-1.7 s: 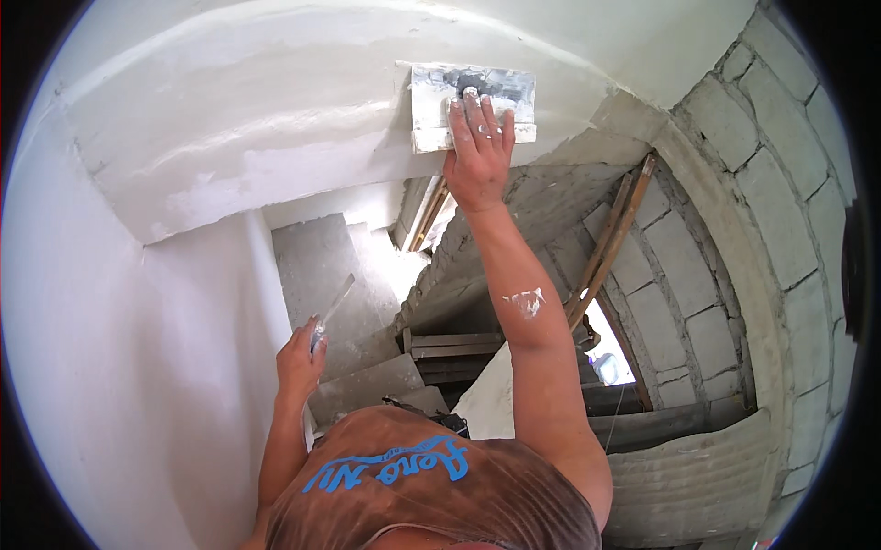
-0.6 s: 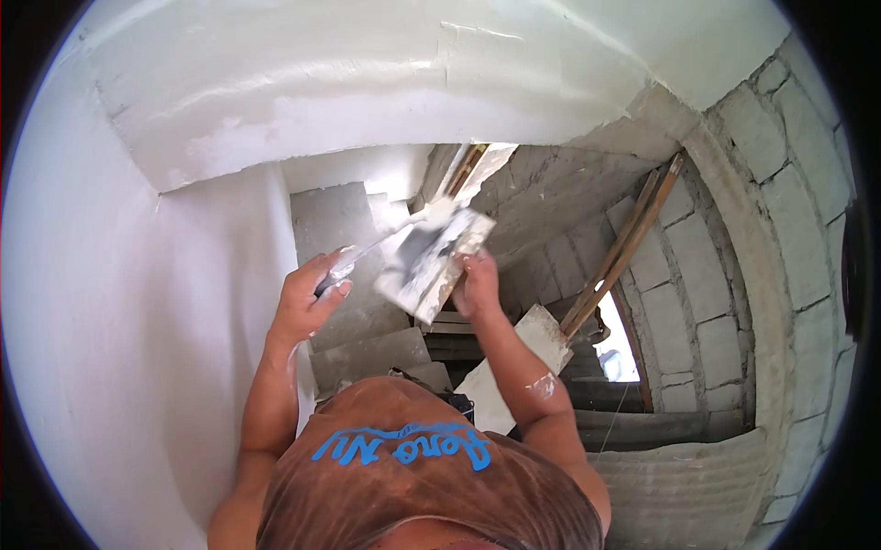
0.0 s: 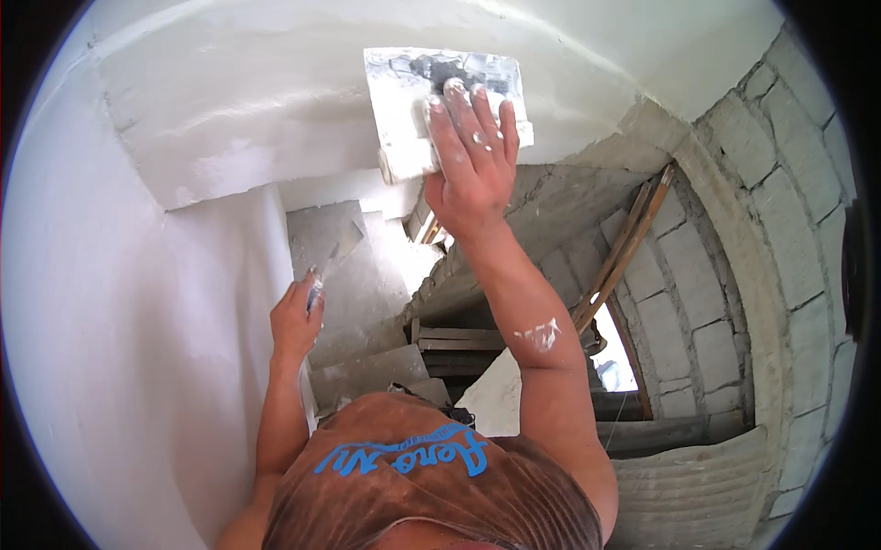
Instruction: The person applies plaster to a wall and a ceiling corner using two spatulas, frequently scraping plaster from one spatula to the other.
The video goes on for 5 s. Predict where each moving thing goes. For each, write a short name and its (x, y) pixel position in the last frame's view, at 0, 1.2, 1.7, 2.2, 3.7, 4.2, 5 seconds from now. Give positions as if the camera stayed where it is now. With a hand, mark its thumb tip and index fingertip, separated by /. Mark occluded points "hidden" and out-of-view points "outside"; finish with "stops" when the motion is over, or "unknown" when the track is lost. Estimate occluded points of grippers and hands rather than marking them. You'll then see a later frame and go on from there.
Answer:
wide rectangular plastering spatula: (443, 110) (544, 169) (484, 137) (272, 193) (428, 154) (386, 104) (370, 294)
blue-handled putty knife: (335, 257) (327, 277) (326, 280) (309, 292) (304, 263) (328, 272) (331, 257)
left hand: (318, 298)/(312, 272) (318, 307)/(311, 286) (319, 307)/(312, 288) (312, 308)/(306, 292) (295, 298)/(286, 274) (320, 305)/(312, 282) (327, 302)/(339, 303)
right hand: (446, 141)/(431, 108) (548, 171)/(557, 158) (468, 170)/(487, 138) (296, 223)/(288, 172) (424, 207)/(431, 156) (362, 130)/(340, 99) (386, 326)/(366, 309)

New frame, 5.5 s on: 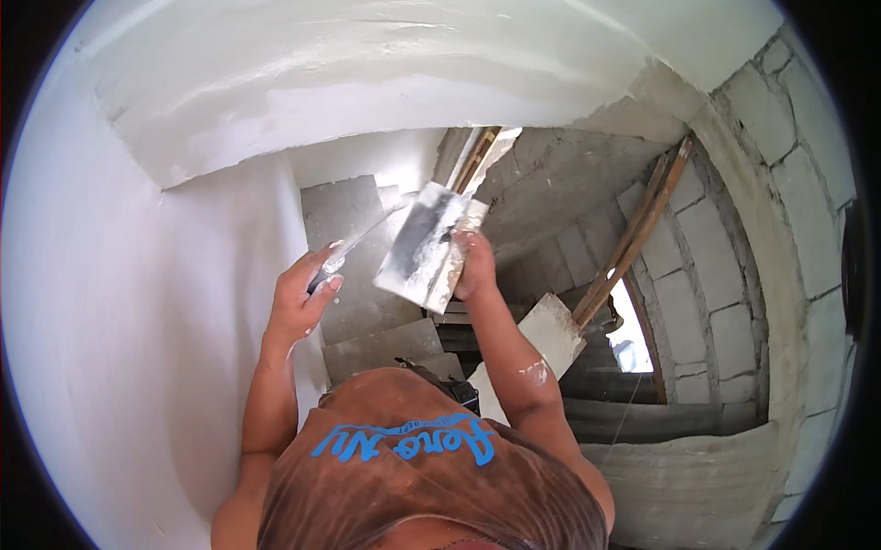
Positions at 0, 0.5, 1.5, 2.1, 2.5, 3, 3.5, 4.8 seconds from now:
wide rectangular plastering spatula: (431, 246) (342, 135) (422, 168) (543, 118) (492, 92) (317, 96) (312, 173) (443, 287)
blue-handled putty knife: (352, 243) (337, 256) (306, 290) (316, 270) (346, 253) (336, 268) (257, 270) (227, 230)
left hand: (340, 279)/(340, 257) (325, 286)/(318, 266) (308, 296)/(299, 279) (312, 298)/(305, 285) (335, 283)/(329, 270) (337, 284)/(331, 271) (250, 307)/(266, 306) (254, 237)/(223, 229)
right hand: (453, 233)/(449, 225) (373, 179)/(358, 117) (413, 195)/(408, 155) (544, 120)/(547, 108) (478, 118)/(489, 96) (310, 148)/(331, 90) (322, 206)/(313, 163) (440, 292)/(443, 283)

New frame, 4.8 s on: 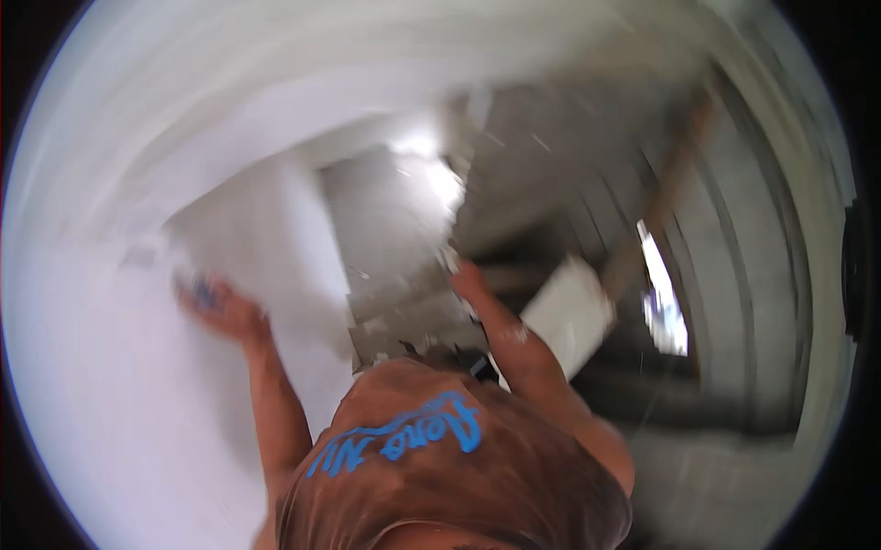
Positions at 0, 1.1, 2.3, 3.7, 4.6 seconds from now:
wide rectangular plastering spatula: (453, 268) (526, 378) (478, 296) (427, 287) (377, 303)
blue-handled putty knife: (190, 275) (362, 328) (395, 293) (307, 302) (334, 336)
left hand: (214, 277)/(189, 272) (352, 344)/(351, 333) (363, 338)/(380, 322) (336, 348)/(315, 323) (337, 386)/(347, 356)
right hand: (449, 275)/(454, 263) (518, 379)/(525, 367) (483, 306)/(475, 285) (445, 262)/(435, 261) (408, 322)/(387, 316)

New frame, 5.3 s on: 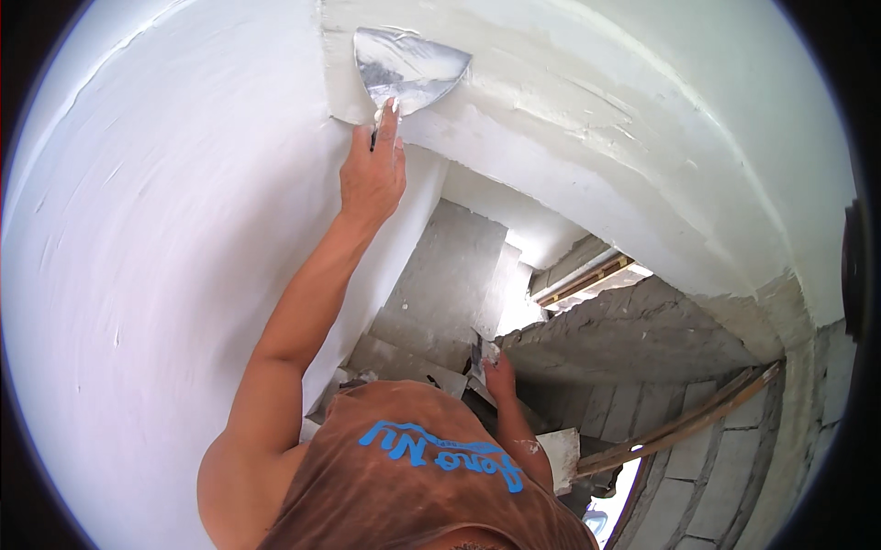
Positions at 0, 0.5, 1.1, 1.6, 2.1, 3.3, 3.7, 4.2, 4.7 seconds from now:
wide rectangular plastering spatula: (482, 363) (476, 353) (476, 367) (470, 374) (467, 333) (478, 467) (453, 487) (437, 481) (497, 498)
blue-handled putty knife: (401, 82) (373, 106) (376, 140) (421, 138) (439, 271) (375, 328) (392, 330) (398, 348) (489, 429)
left hand: (397, 148)/(393, 106) (368, 176)/(360, 137) (370, 198)/(364, 160) (409, 196)/(413, 158) (405, 309)/(414, 283) (359, 327)/(357, 329) (374, 331)/(372, 332) (387, 346)/(384, 345) (474, 413)/(465, 416)
right hand: (483, 360)/(491, 348) (479, 347)/(485, 337) (477, 359)/(483, 352) (473, 366)/(480, 358) (501, 331)/(494, 320) (469, 473)/(482, 469) (443, 490)/(453, 490) (429, 485)/(437, 486) (496, 500)/(498, 498)

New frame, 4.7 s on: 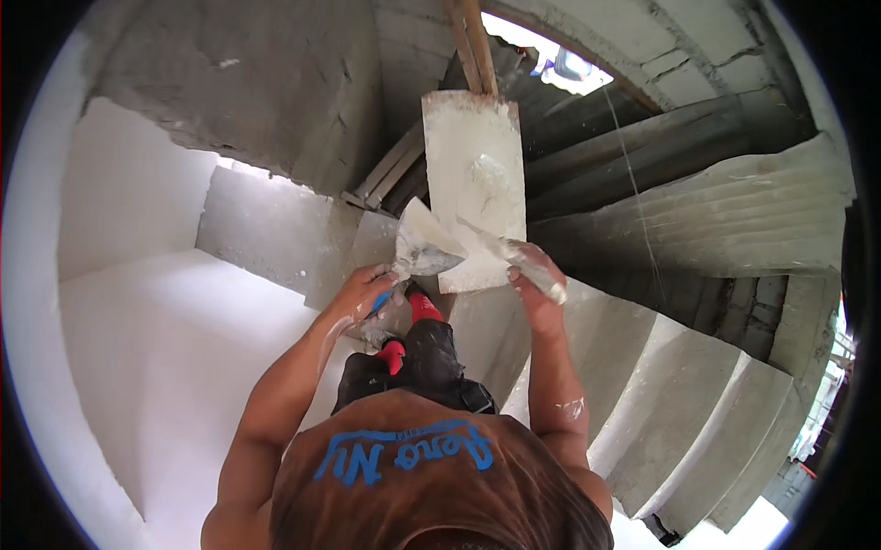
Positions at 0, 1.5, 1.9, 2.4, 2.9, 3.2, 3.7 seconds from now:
wide rectangular plastering spatula: (512, 257) hidden (48, 363) (180, 440) (232, 325) (254, 292) (258, 288)
blue-handled putty knife: (417, 250) (236, 374) (250, 383) (187, 456) (102, 497) (69, 461) (121, 411)
left hand: (395, 277)/(401, 281) (267, 397)/(245, 390) (263, 390)/(242, 384) (235, 484)/(227, 463) (160, 494)/(136, 513) (115, 444)/(94, 478) (181, 414)/(146, 425)

